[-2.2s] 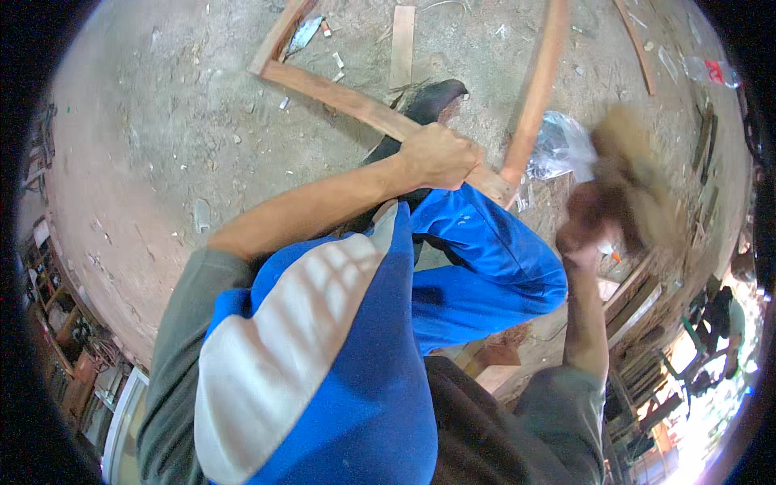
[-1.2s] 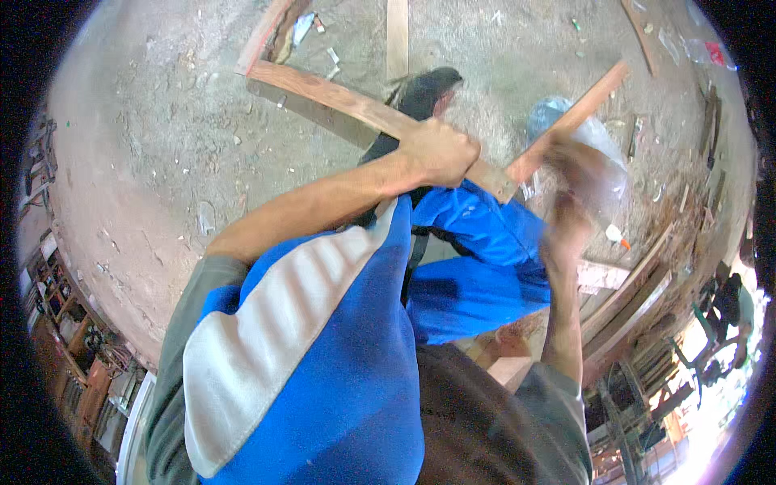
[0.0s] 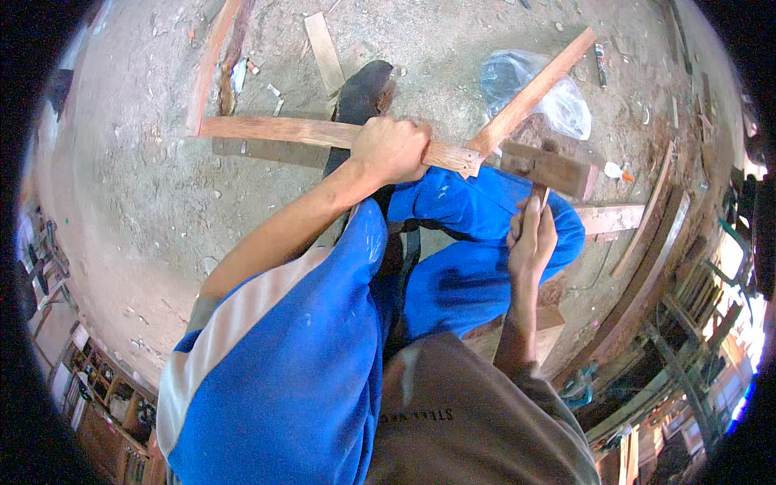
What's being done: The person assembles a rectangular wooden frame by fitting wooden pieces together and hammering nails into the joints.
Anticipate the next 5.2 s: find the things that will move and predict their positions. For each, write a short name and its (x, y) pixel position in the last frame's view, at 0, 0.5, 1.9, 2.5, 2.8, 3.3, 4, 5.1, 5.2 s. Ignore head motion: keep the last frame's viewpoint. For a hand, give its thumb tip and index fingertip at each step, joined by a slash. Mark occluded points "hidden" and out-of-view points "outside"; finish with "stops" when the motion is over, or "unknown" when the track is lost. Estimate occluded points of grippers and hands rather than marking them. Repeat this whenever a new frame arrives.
U-shaped wooden frame: (337, 135) (334, 129) (326, 134) (321, 132) (326, 132) (321, 133) (325, 134) (313, 128) (308, 136)
wooden mallet: (546, 173) (585, 208) (548, 157) (513, 130) (569, 150) (528, 131) (521, 138) (541, 133) (541, 133)
left hand: (421, 152)/(413, 142) (433, 163)/(414, 142) (423, 136)/(417, 128) (423, 138)/(417, 132) (425, 141)/(418, 131) (422, 141)/(415, 134) (408, 141)/(400, 135) (403, 136)/(386, 122) (400, 138)/(383, 122)
right hand: (532, 198)/(519, 208) (554, 229)/(535, 218) (525, 195)/(541, 184) (492, 169)/(507, 165) (562, 195)/(546, 179) (553, 184)/(546, 187) (527, 169)/(522, 168) (498, 158)/(523, 143) (483, 135)/(462, 111)

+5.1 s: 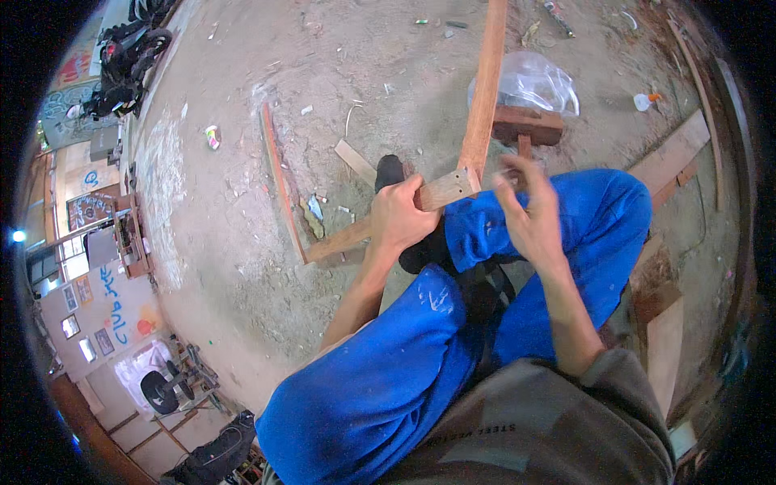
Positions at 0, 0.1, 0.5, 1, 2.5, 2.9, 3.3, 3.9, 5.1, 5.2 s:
U-shaped wooden frame: (367, 227) (356, 236) (360, 208) (354, 247) (425, 184) (423, 191) (425, 192) (418, 202) (416, 208) (416, 201)
left hand: (437, 199)/(419, 196) (428, 204)/(409, 200) (388, 200)/(378, 198) (444, 252)/(391, 181) (170, 372)/(162, 378) (155, 448)/(163, 463) (136, 403)/(132, 423) (110, 354)/(90, 367) (492, 152)/(479, 129) (515, 132)/(503, 121)
right hand: (508, 175)/(524, 147) (470, 169)/(453, 159) (395, 157)/(374, 160) (490, 128)/(486, 98) (502, 115)/(488, 107) (518, 117)/(503, 113) (551, 120)/(533, 113) (529, 141)/(526, 121) (533, 148)/(527, 134) (536, 143)/(527, 132)

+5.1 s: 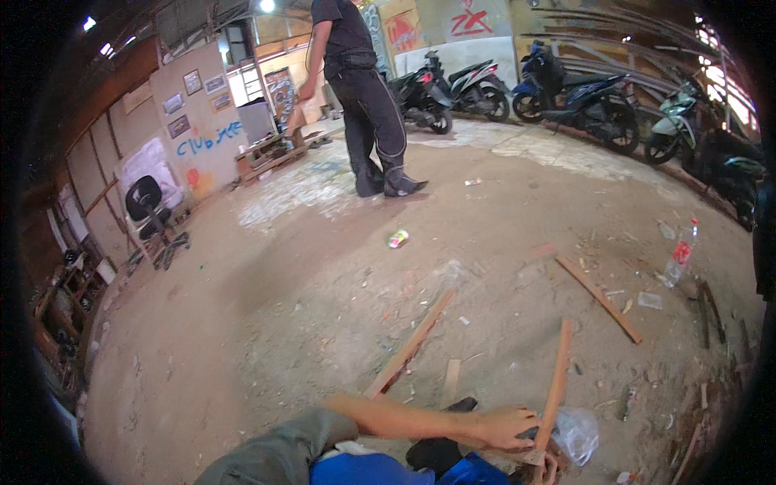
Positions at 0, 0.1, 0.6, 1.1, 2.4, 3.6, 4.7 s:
U-shaped wooden frame: (455, 434) (458, 431) (464, 417) (459, 415) (450, 420) (458, 378) (450, 386)
metal hammer with wooden handle: (296, 114) (296, 114) (296, 114) (296, 114) (296, 114) outside (536, 446)
left hand: (524, 447)/(530, 431) (543, 447)/(543, 438) (546, 433)/(548, 428) (539, 435)/(546, 427) (515, 458)/(530, 438) (515, 405)/(501, 392) (501, 412)/(502, 401)
right hand: (542, 462)/(545, 453) (546, 460)/(546, 452) (550, 440)/(551, 432) (544, 440)/(545, 432) (694, 203)/(712, 150) outside/(662, 477) (531, 432)/(543, 421)

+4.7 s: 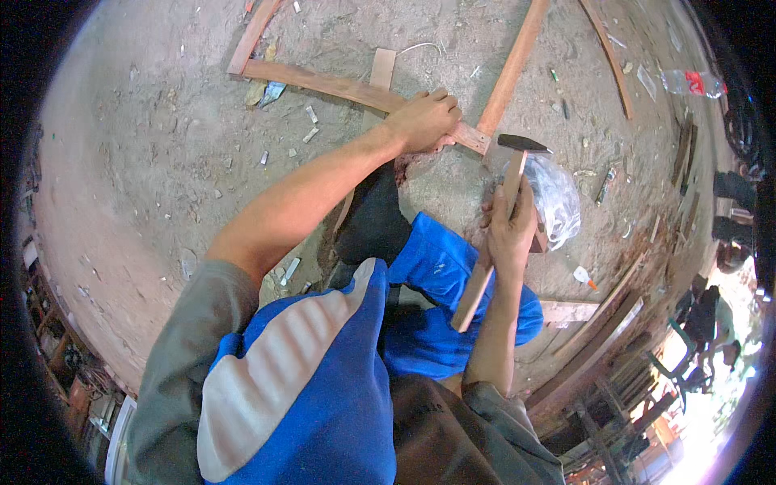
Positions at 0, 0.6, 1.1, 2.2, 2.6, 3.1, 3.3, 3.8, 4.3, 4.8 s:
U-shaped wooden frame: (364, 95) (368, 93) (366, 92) (371, 93) (368, 114) (364, 108) (357, 113) (365, 115) (370, 103) (369, 134)
metal hammer with wooden handle: (503, 218) (506, 217) (486, 217) (500, 209) (481, 225) (492, 218) (494, 217) (492, 225) (503, 217) (512, 252)
left hand: (448, 140)/(449, 122) (452, 142)/(451, 125) (451, 139)/(452, 123) (451, 140)/(451, 121) (445, 144)/(446, 126) (441, 142)/(443, 125) (440, 150)/(444, 133) (445, 152)/(449, 132) (452, 143)/(450, 125) (441, 176)/(446, 156)
right hand: (499, 196)/(514, 178) (504, 198)/(524, 180) (481, 206)/(481, 205) (486, 196)/(486, 205) (475, 209)/(477, 217) (475, 203)/(478, 211) (476, 204)/(479, 211) (472, 211)/(475, 216) (486, 202)/(484, 206) (491, 234)/(482, 240)

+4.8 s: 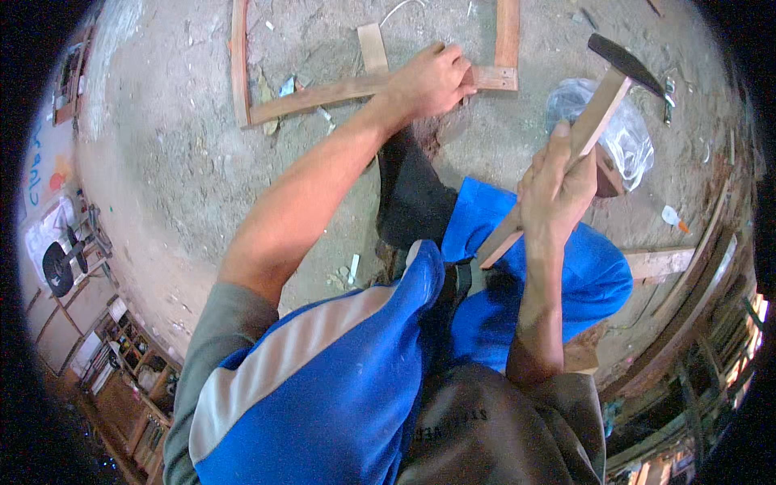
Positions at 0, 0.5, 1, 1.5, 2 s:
U-shaped wooden frame: (373, 84) (373, 98) (374, 92) (349, 60) hidden
metal hammer with wooden handle: (570, 152) (539, 169) (552, 185) (524, 218) (560, 143)
left hand: (468, 99)/(464, 77) (466, 96)/(457, 78) (466, 93)/(468, 67) (459, 37)/outside unknown
right hand: (537, 137)/(533, 149) (528, 138)/(531, 158) (542, 164)/(533, 187) (515, 198)/(512, 197) (513, 129)/(527, 103)

